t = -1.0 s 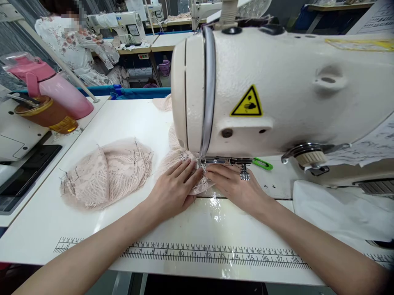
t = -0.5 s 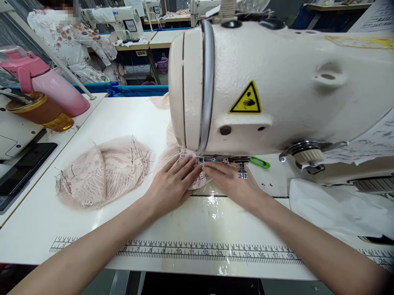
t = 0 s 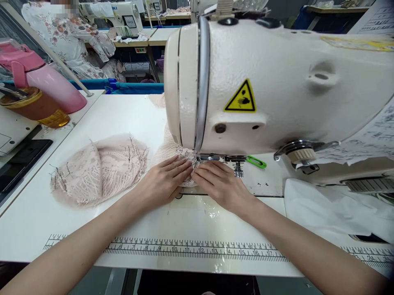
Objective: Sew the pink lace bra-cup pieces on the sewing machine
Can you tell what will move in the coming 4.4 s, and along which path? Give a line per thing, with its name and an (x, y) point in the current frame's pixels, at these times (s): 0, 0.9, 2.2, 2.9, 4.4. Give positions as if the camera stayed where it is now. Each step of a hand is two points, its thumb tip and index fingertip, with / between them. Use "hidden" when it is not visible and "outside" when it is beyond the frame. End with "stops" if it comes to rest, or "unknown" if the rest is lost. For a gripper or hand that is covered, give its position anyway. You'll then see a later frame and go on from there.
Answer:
left hand: (183, 181)/(194, 168) (188, 183)/(194, 166) (185, 180)/(196, 172) (184, 178)/(188, 178) (189, 178)/(197, 166)

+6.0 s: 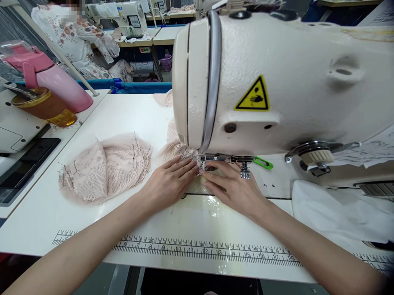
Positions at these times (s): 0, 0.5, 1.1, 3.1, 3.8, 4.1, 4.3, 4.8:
pink lace bra-cup piece: (105, 169) (105, 169) (105, 169) (113, 167) (113, 169) (113, 183) (200, 198) (204, 195)
left hand: (191, 178)/(201, 168) (190, 175)/(198, 165) (194, 179)/(198, 165) (111, 166)/(92, 158) (102, 163)/(93, 175) (135, 174)/(136, 177) (197, 229)/(195, 224) (188, 190)/(200, 178)
right hand: (207, 182)/(202, 174) (203, 181)/(201, 169) (202, 180)/(200, 170) (216, 171)/(207, 171) (213, 176)/(208, 169) (214, 174)/(209, 166) (214, 173)/(208, 165) (226, 174)/(209, 177)

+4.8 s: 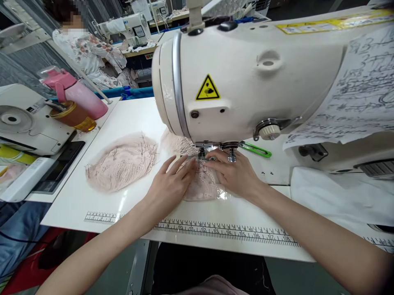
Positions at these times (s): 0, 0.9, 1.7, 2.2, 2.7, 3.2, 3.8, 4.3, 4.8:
pink lace bra-cup piece: (201, 180) (198, 170) (198, 168) (195, 170) (194, 168) (195, 163) (192, 162) (190, 162) (188, 162)
left hand: (187, 177)/(199, 167) (197, 169)/(204, 158) (197, 168)/(204, 157) (201, 193)/(190, 174) (179, 185)/(189, 183) (197, 175)/(196, 175) (193, 169)/(199, 168) (194, 171)/(203, 159) (188, 170)/(202, 160)
right hand: (222, 163)/(207, 166) (221, 163)/(209, 163) (217, 160)/(208, 162) (217, 162)/(207, 163) (213, 168)/(205, 171) (214, 167)/(209, 172) (210, 168)/(204, 171) (205, 173)/(199, 176) (201, 172)/(196, 174)

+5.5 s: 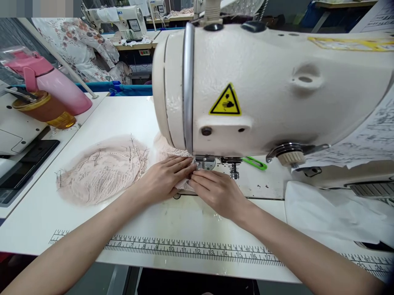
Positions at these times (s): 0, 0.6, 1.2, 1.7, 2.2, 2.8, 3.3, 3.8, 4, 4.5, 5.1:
left hand: (183, 179)/(196, 165) (187, 182)/(196, 166) (188, 182)/(198, 168) (181, 180)/(196, 171) (182, 178)/(193, 170) (186, 182)/(192, 167) (188, 183)/(194, 168) (190, 179)/(195, 165) (190, 180)/(197, 170) (185, 175)/(191, 171) (185, 180)/(180, 184)
right hand: (198, 182)/(191, 183) (205, 177)/(197, 179) (210, 172)/(204, 172) (207, 175)/(197, 177) (201, 177)/(192, 181) (202, 178)/(196, 177) (207, 171)/(202, 170) (210, 169)/(204, 169) (210, 169)/(203, 168) (206, 174)/(195, 176) (195, 187)/(192, 193)

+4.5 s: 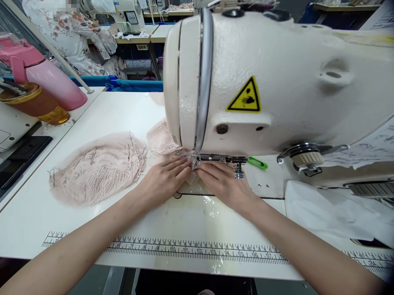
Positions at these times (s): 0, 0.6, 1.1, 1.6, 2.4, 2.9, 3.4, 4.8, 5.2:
left hand: (186, 174)/(193, 170) (187, 179)/(182, 184) (188, 182)/(185, 189) (189, 182)/(179, 193) (178, 182)/(194, 164) (177, 182)/(194, 163) (183, 183)/(193, 162) (187, 182)/(195, 176) (185, 177)/(192, 173)
right hand: (208, 173)/(197, 175) (198, 187)/(194, 193) (196, 192)/(197, 198) (192, 192)/(195, 196) (191, 196)/(187, 199) (191, 194)/(188, 197) (201, 187)/(194, 193) (206, 180)/(198, 185) (205, 179)/(197, 184)

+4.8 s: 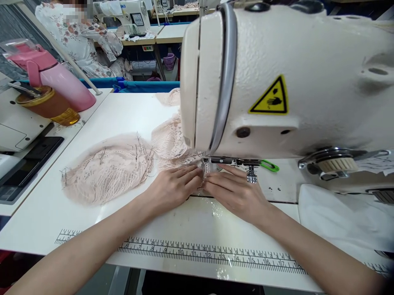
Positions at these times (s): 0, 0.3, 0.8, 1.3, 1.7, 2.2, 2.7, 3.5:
left hand: (195, 184)/(203, 179) (192, 179)/(200, 175) (192, 176)/(197, 172) (194, 179)/(202, 169) (195, 180)/(203, 169) (197, 179)/(205, 169) (194, 180)/(204, 166) (196, 178)/(202, 164)
right hand: (215, 182)/(206, 187) (213, 181)/(205, 186) (212, 179)/(203, 181) (216, 173)/(207, 173) (213, 171)/(207, 171) (213, 170)/(207, 168) (211, 179)/(206, 172) (206, 182)/(203, 168)

